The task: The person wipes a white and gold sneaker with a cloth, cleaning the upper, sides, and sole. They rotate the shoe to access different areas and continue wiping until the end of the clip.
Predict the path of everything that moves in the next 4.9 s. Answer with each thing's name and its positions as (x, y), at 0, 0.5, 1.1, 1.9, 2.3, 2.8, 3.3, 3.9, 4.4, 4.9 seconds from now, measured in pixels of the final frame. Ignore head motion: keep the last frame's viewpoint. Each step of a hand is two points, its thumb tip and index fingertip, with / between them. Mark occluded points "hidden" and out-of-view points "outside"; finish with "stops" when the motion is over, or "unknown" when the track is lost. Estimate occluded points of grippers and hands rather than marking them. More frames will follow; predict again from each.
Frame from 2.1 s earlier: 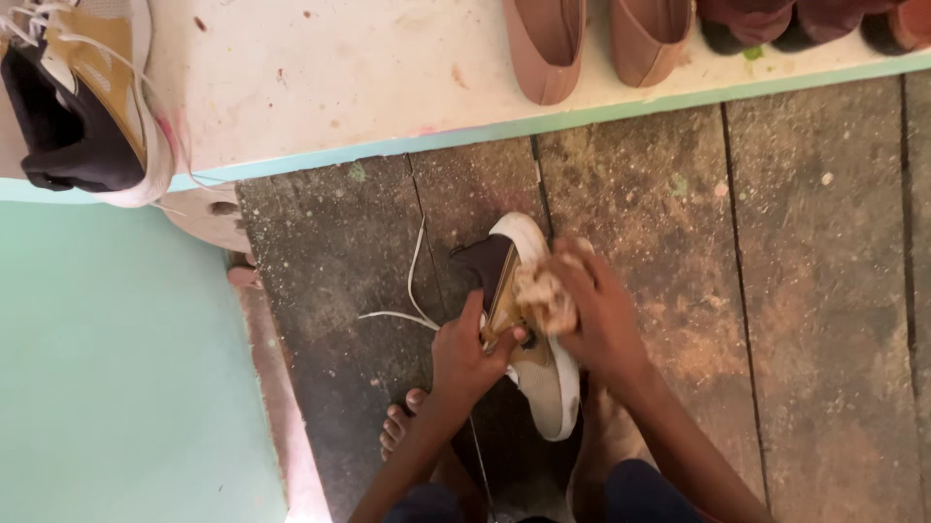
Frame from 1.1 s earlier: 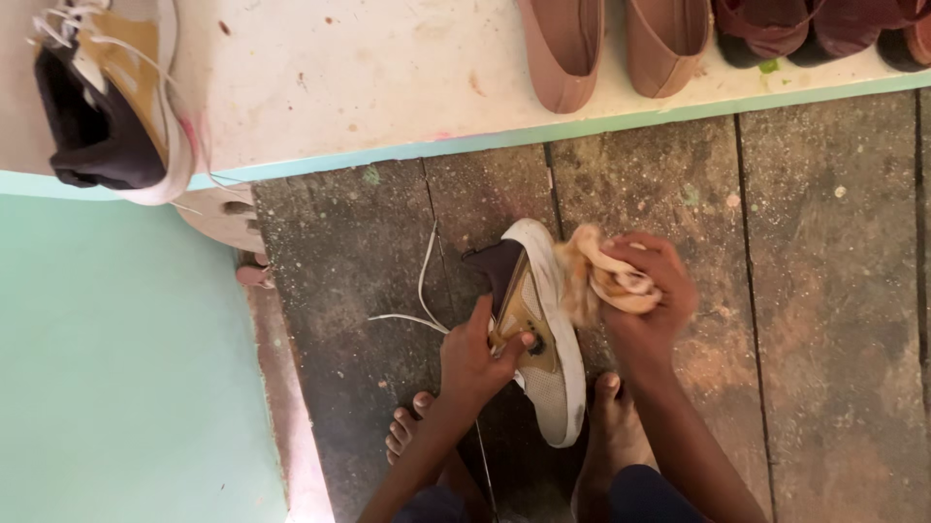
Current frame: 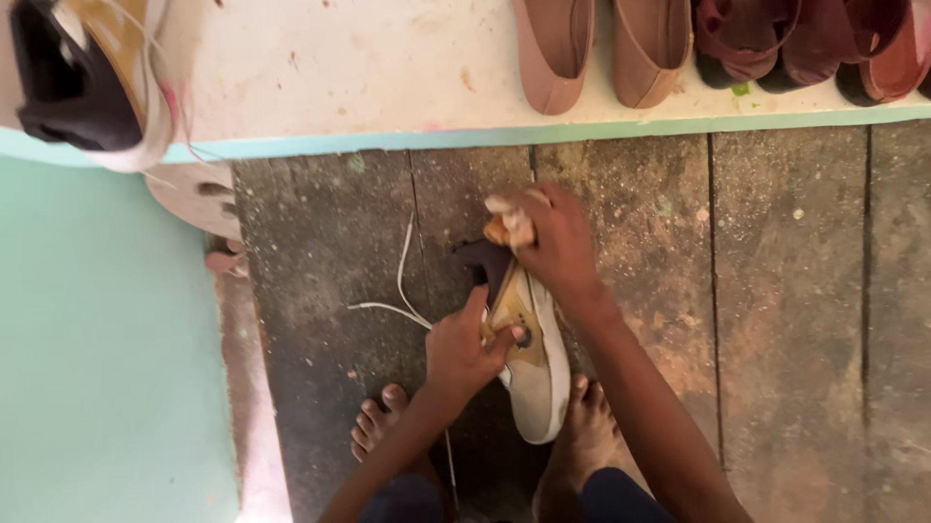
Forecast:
white and gold sneaker: (524, 331) (523, 332) (528, 330) (526, 337) (528, 337) (532, 349) (533, 350) (531, 344) (538, 348) (541, 347)
crumpled orange and cream cloth: (512, 221) (524, 244) (498, 203) (547, 297) (510, 202) (572, 310) (524, 217) (567, 331) (584, 258) (577, 329)
left hand: (523, 328)/(487, 289) (520, 329)/(487, 289) (523, 331)/(490, 293) (526, 337)/(500, 294) (528, 340)/(506, 298) (532, 349)/(514, 305) (536, 353)/(524, 311) stops
right hand: (509, 230)/(506, 191) (545, 287)/(524, 233) (513, 216)/(504, 187) (567, 327)/(549, 287) (530, 216)/(510, 189) (581, 322)/(570, 288) (543, 228)/(524, 195) (591, 354)/(571, 319) (580, 264)/(588, 242) (592, 338)/(573, 307)

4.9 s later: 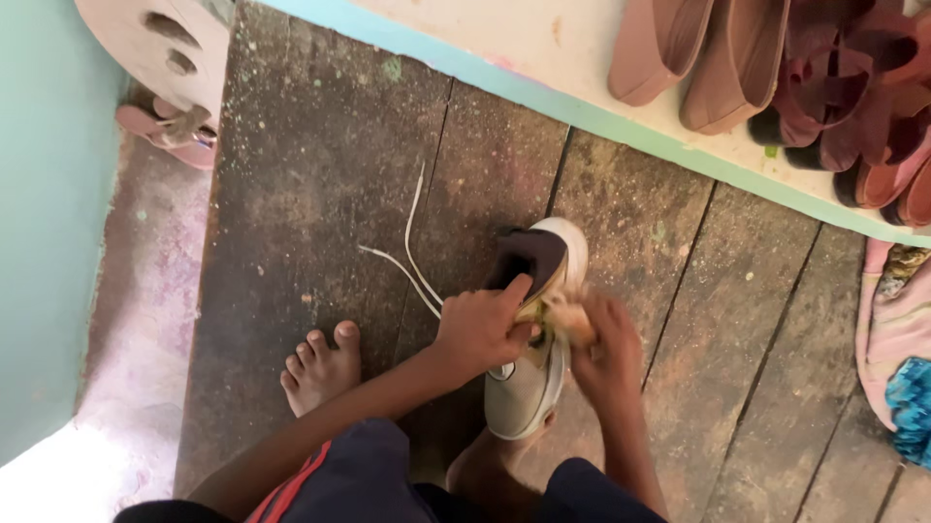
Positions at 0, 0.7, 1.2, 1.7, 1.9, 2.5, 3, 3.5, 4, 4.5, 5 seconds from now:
white and gold sneaker: (532, 325) (528, 319) (528, 320) (505, 270) (508, 225) (523, 216) (536, 217) (541, 221) (463, 205) stops
crumpled orange and cream cloth: (567, 317) (546, 353) (517, 201) (553, 319) (561, 285) (555, 256) (558, 264) (544, 356) (590, 258) (515, 324) (521, 277)
left hand: (530, 329)/(522, 288) (526, 326)/(522, 282) (528, 327)/(527, 290) (510, 276)/(493, 231) (519, 232)/(493, 179) (524, 240)/(534, 163) (543, 253)/(566, 173) (533, 243)/(560, 168) (455, 228)/(427, 152) (454, 221)/(435, 150) (460, 225)/(444, 151)
right hand: (578, 328)/(571, 295) (534, 377)/(525, 349) (538, 220)/(522, 176) (543, 343)/(542, 311) (553, 328)/(569, 275) (550, 289)/(538, 249) (551, 284)/(537, 252) (541, 379)/(525, 347) (608, 261)/(611, 231) (509, 343)/(506, 318) (504, 316)/(507, 268)

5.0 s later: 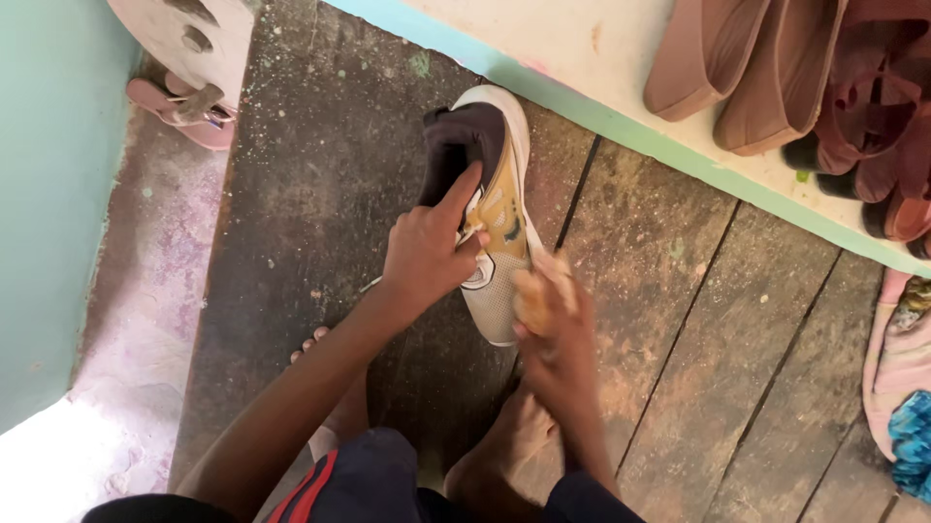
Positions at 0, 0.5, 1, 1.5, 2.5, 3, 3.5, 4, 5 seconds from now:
white and gold sneaker: (489, 215) (502, 217) (507, 216) (508, 227) (507, 231) (504, 239) (505, 230) (498, 236) (476, 238)
crumpled orange and cream cloth: (541, 293) (537, 125) (549, 246) (562, 159) (558, 223) (570, 148) (548, 264) (522, 149) (482, 175)
left hand: (484, 237)/(474, 161) (490, 235)/(484, 159) (499, 240)/(510, 164) (499, 236)/(508, 163) (503, 238)/(511, 164) (498, 242)/(510, 166) (495, 238)/(500, 162) (494, 239)/(501, 175) (461, 209)/(474, 219)
right hand: (521, 332)/(527, 283) (532, 156)/(529, 97) (547, 272)/(537, 235) (553, 183)/(550, 148) (542, 236)/(551, 199) (568, 169)/(560, 124) (552, 296)/(547, 264) (538, 145)/(533, 106) (488, 167)/(466, 127)

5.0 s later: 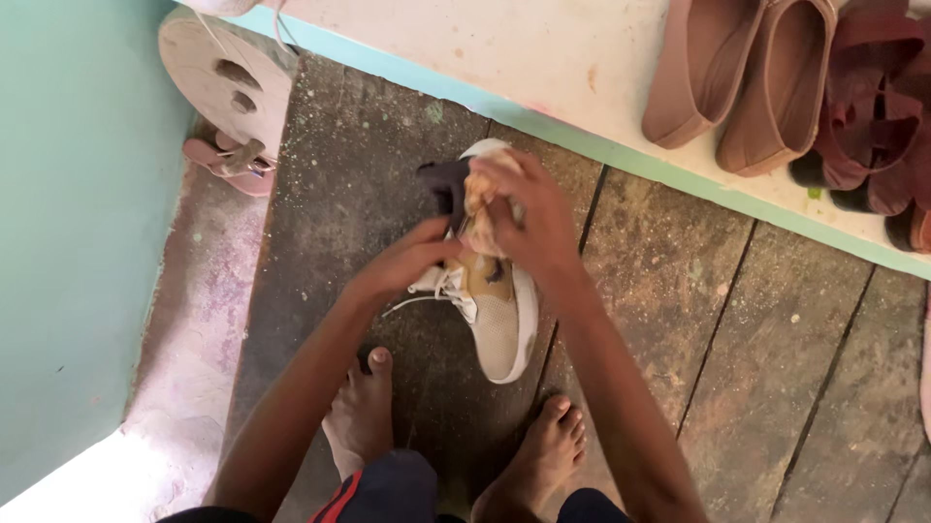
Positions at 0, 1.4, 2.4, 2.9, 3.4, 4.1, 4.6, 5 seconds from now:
white and gold sneaker: (486, 264) (494, 296) (506, 305) (500, 303) (502, 313) (449, 212) (488, 275) (483, 275)
crumpled orange and cream cloth: (486, 206) (506, 338) (502, 257) (500, 353) (518, 239) (561, 362) (572, 327) (525, 297)
left hand: (470, 238)/(485, 247) (480, 239)/(498, 251) (460, 232)/(503, 255) (448, 232)/(492, 245) (456, 241)/(495, 252) (375, 182)/(419, 175) (456, 275)/(465, 263) (463, 297)/(475, 286)
right hand: (492, 199)/(470, 164) (521, 364)/(502, 326) (500, 268)/(494, 240) (505, 382)/(487, 368) (522, 259)/(509, 230) (569, 378)/(576, 341) (579, 328)/(594, 299) (509, 321)/(517, 292)

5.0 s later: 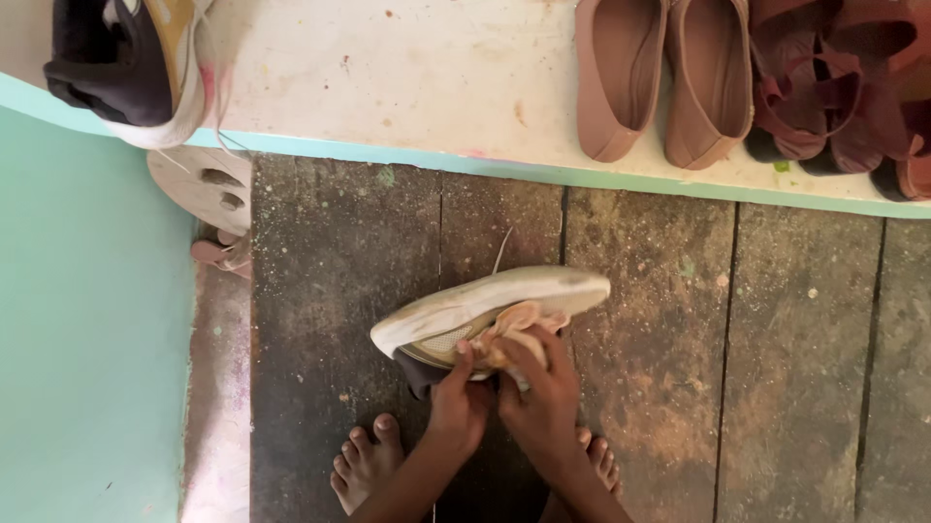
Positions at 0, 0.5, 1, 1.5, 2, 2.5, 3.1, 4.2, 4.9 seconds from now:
white and gold sneaker: (483, 320) (482, 323) (471, 325) (460, 337) (459, 344) (452, 346) (442, 335) (444, 329) (446, 328)
crumpled orange and cream cloth: (521, 337) (605, 291) (617, 257) (556, 346) (589, 332) (741, 353) (760, 368) (529, 299) (518, 283)
left hand: (465, 346)/(480, 330) (459, 354)/(476, 343) (447, 356)/(466, 346) (418, 356)/(445, 348) (434, 355)/(445, 340) (471, 383)/(421, 335) (471, 385)/(445, 360) (462, 329)/(462, 336) (453, 324)/(459, 328)
right hand: (511, 365)/(511, 335) (584, 304)/(602, 286) (605, 277)/(617, 254) (553, 366)/(551, 340) (584, 359)/(601, 327) (700, 374)/(712, 368) (583, 417)/(599, 398) (529, 315)/(548, 274) (510, 286)/(512, 259)

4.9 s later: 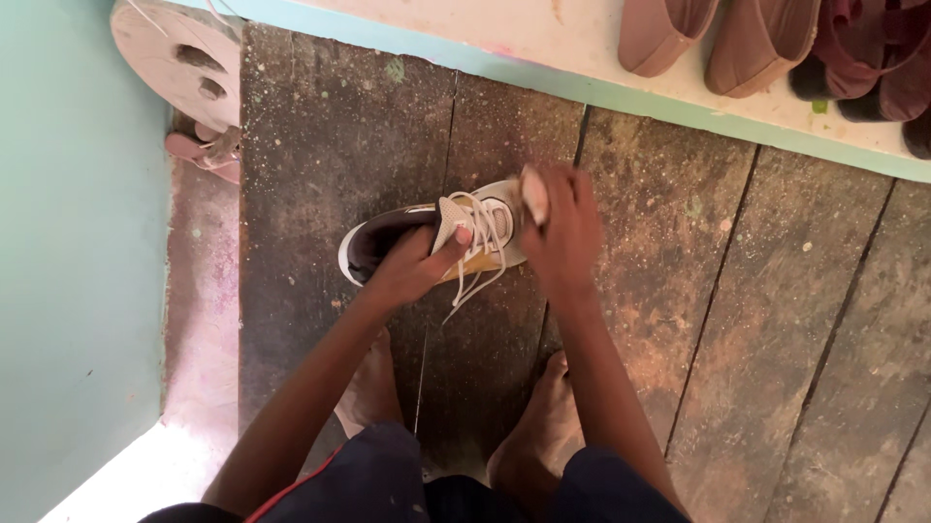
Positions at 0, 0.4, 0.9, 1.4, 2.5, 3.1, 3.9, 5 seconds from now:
white and gold sneaker: (454, 235) (455, 247) (471, 255) (471, 250) (467, 244) (473, 233) (483, 228) (463, 237)
crumpled orange and cream cloth: (535, 195) (545, 234) (555, 246) (562, 229) (543, 218) (549, 177) (597, 142) (587, 196)
left hand: (464, 231)/(466, 238) (469, 235)/(468, 242) (492, 244)/(498, 249) (471, 248)/(488, 248) (466, 241)/(481, 232) (468, 232)/(480, 223) (475, 234)/(488, 225) (515, 286)/(514, 254)
right hand: (526, 197)/(532, 168) (534, 235)/(541, 213) (536, 273)/(541, 238) (537, 263)/(566, 203) (541, 257)/(545, 208) (547, 182)/(561, 141) (595, 156)/(603, 121) (558, 208)/(564, 174)

